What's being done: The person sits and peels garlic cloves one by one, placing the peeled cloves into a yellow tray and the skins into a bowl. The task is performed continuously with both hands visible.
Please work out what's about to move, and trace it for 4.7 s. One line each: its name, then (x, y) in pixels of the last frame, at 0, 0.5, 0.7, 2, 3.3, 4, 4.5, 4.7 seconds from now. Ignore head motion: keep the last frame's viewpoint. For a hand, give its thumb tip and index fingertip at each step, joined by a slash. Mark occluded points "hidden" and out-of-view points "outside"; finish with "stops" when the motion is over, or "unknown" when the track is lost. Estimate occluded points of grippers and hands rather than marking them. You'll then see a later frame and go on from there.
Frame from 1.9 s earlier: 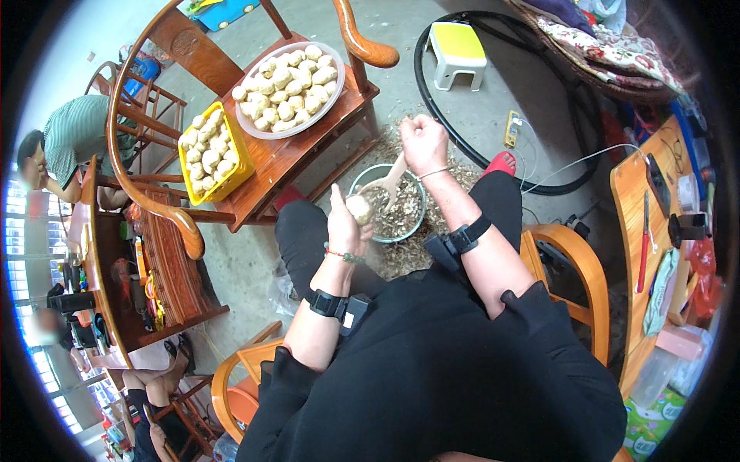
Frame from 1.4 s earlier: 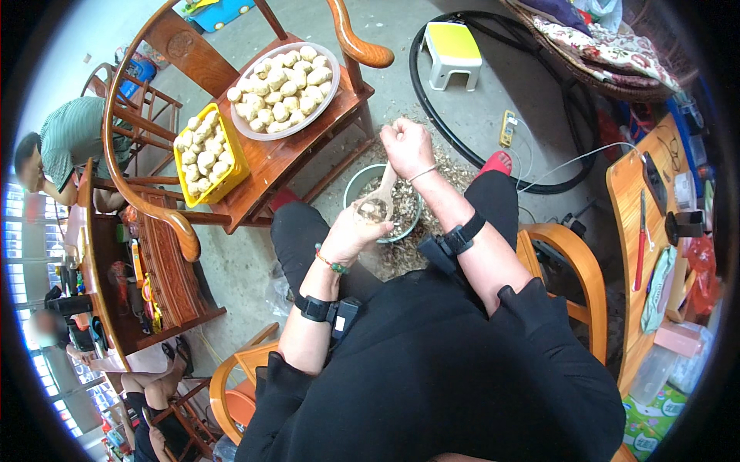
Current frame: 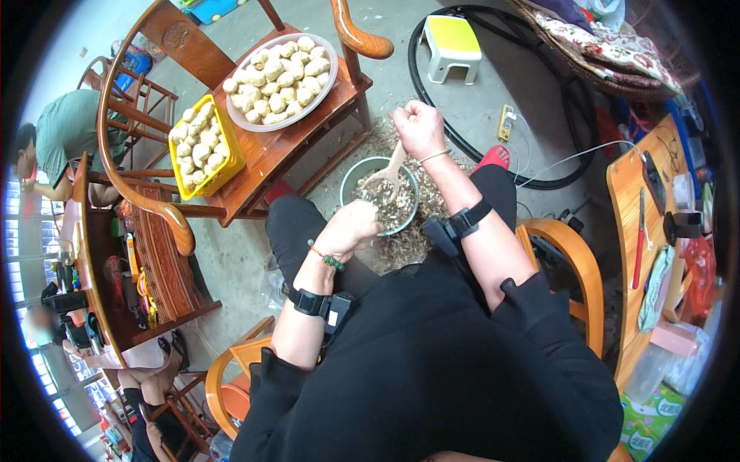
beige peeler: (393, 167) (387, 186) (395, 170) (394, 169) (388, 184) (388, 184) (388, 183) (396, 168)
left hand: (382, 226)/(374, 219) (386, 227)/(377, 221) (380, 228)/(371, 223) (387, 235)/(377, 225) (392, 221)/(386, 199) (393, 227)/(391, 206) (389, 229)/(386, 218) (386, 234)/(382, 223)
right hand: (393, 112)/(404, 126) (382, 123)/(392, 135) (394, 113)/(404, 127) (391, 113)/(399, 125) (389, 119)/(398, 133) (381, 120)/(392, 131) (380, 123)/(390, 131) (392, 113)/(403, 123)

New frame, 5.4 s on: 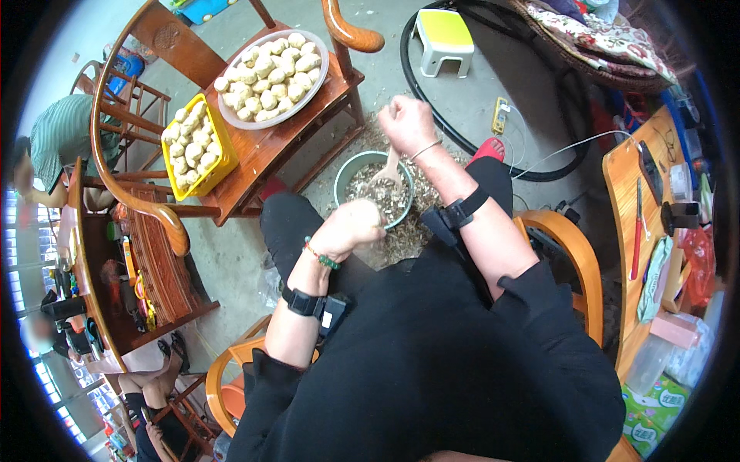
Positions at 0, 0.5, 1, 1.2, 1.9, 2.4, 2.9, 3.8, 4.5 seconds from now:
beige peeler: (391, 166) (388, 162) (390, 165) (383, 182) (390, 161) (383, 156) (373, 159) (392, 151) (383, 171)
small peeled taro: (365, 211) (368, 210) (366, 211) (368, 208) (362, 210) (364, 199) (356, 192) (343, 196) (362, 201)
left hand: (383, 231)/(379, 219) (383, 233)/(380, 221) (384, 232)/(383, 220) (382, 228)/(384, 213) (382, 229)/(376, 212) (370, 194)/(362, 181) (354, 195)/(352, 176) (370, 200)/(357, 191) (376, 217)/(371, 200)
right hand: (383, 110)/(391, 117) (383, 105)/(391, 115) (379, 108)/(391, 120) (370, 120)/(381, 132) (392, 102)/(403, 116) (392, 98)/(402, 111) (382, 100)/(394, 118) (409, 97)/(418, 116) (375, 111)/(385, 121)

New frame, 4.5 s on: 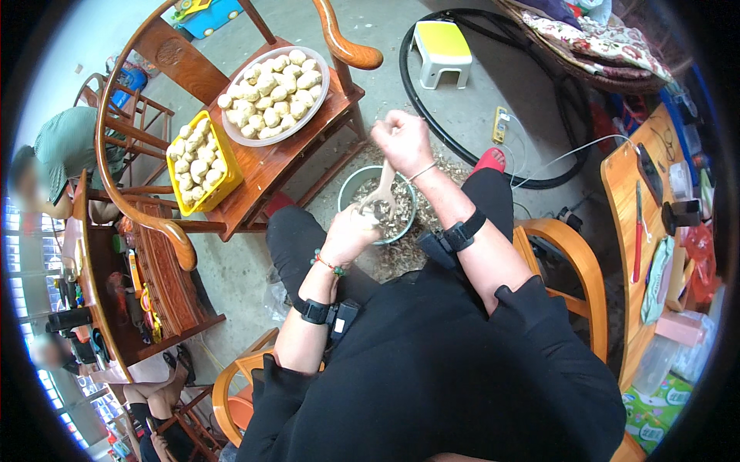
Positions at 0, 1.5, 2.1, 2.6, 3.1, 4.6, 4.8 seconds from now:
beige peeler: (385, 186) (408, 184) (417, 202) (415, 216) (410, 219) (425, 197) (429, 198)
small peeled taro: (365, 216) (360, 223) (311, 180) (185, 156) (172, 165) hidden hidden
left hand: (380, 232)/(374, 215) (384, 242)/(377, 212) (314, 182)/(314, 168) (195, 153)/(179, 155) (178, 162)/(166, 165) (255, 291)/(257, 288) (274, 300)/(276, 298)
right hand: (376, 127)/(386, 137) (409, 121)/(421, 135) (416, 150)/(430, 162) (411, 173)/(424, 182) (405, 183)/(416, 190) (432, 166)/(434, 173) (431, 168)/(434, 177)

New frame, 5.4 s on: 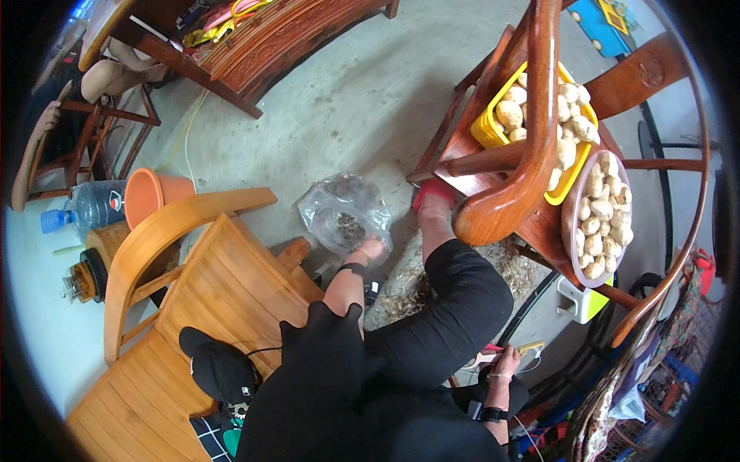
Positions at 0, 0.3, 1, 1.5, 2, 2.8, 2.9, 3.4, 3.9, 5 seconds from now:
beige peeler: (483, 357) hidden hidden hidden hidden (457, 381) (456, 379) (468, 381) (461, 384) (463, 375)
brown unpeeled taro: hidden hidden hidden hidden (396, 233) (486, 349) (484, 351) (492, 354) (485, 357) (479, 347)
left hand: (381, 244)/(376, 237) (357, 234)/(357, 235) (358, 215)/(351, 216) (348, 225)/(341, 226) (407, 250)/(394, 222) (476, 359)/(495, 339) (475, 361)/(494, 342) (488, 350)/(490, 344) (488, 355)/(485, 355) (486, 354)/(488, 344)
right hand: (510, 342)/(506, 349) (505, 344)/(502, 351) (507, 339)/(508, 336) (506, 338)/(504, 343) (504, 342)/(499, 346) (497, 359)/(489, 354) (495, 358)/(486, 353) (506, 365)/(502, 353) (497, 362)/(495, 350) (500, 356)/(490, 354)

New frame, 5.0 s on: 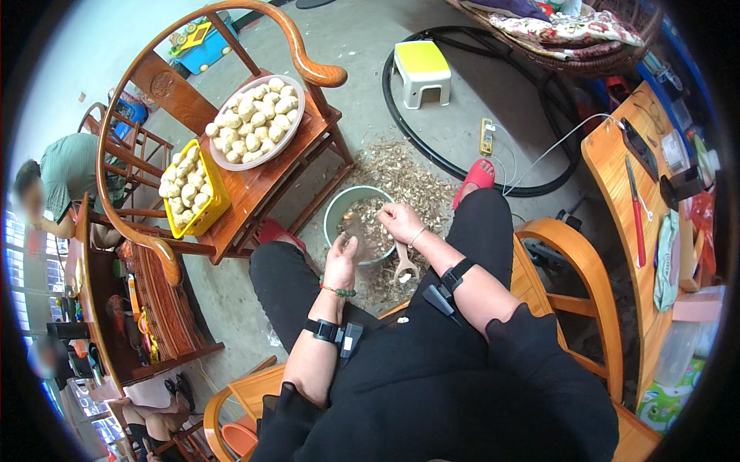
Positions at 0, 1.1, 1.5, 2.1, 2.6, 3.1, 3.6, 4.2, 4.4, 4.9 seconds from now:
brown unpeeled taro: (350, 244) (357, 248) (356, 243) (358, 236) (353, 238) (355, 235) (356, 232) (356, 236) (350, 242) (354, 228)
left hand: (356, 238)/(359, 230) (355, 238)/(361, 233) (349, 236)/(356, 233) (353, 237)/(363, 238) (357, 240)/(355, 233) (362, 241)/(355, 233) (361, 240)/(355, 232) (361, 240)/(356, 233) (361, 241)/(352, 231) (354, 240)/(342, 229)
right hand: (378, 215)/(384, 223) (384, 219)/(390, 219) (369, 227)/(376, 228) (369, 232)/(371, 231) (375, 213)/(384, 225) (366, 232)/(375, 232) (370, 227)/(376, 232) (371, 229)/(376, 230) (384, 214)/(389, 217) (365, 224)/(367, 212)

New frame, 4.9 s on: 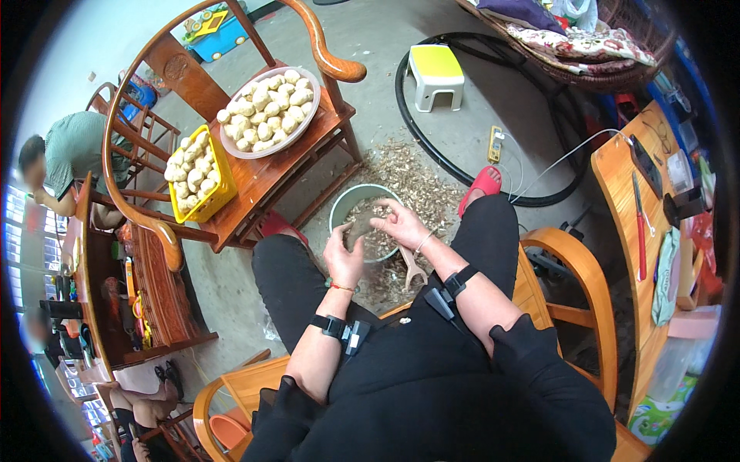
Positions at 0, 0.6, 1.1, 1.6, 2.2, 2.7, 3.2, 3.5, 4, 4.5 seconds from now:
beige peeler: (409, 262) (406, 266) (401, 256) (412, 263) (403, 267) (409, 257) (404, 268) (400, 267) (398, 236) (388, 235)
brown unpeeled taro: (361, 225) (365, 243) (370, 239) (361, 237) (362, 231) (346, 234) (358, 226) (358, 231) (360, 240) (367, 255)
left hand: (360, 238)/(349, 226) (376, 244)/(371, 231) (374, 243)/(373, 235) (369, 239)/(361, 228) (366, 239)/(353, 228) (346, 237)/(341, 234) (356, 236)/(345, 225) (358, 236)/(348, 227) (347, 239)/(356, 243) (352, 240)/(371, 252)
right hand: (372, 222)/(375, 210) (374, 230)/(373, 228) (381, 216)/(382, 216) (371, 228)/(386, 229) (376, 231)/(380, 231) (381, 211)/(391, 223) (368, 232)/(373, 231) (374, 228)/(376, 229) (393, 196)/(395, 207) (400, 189)/(403, 204)

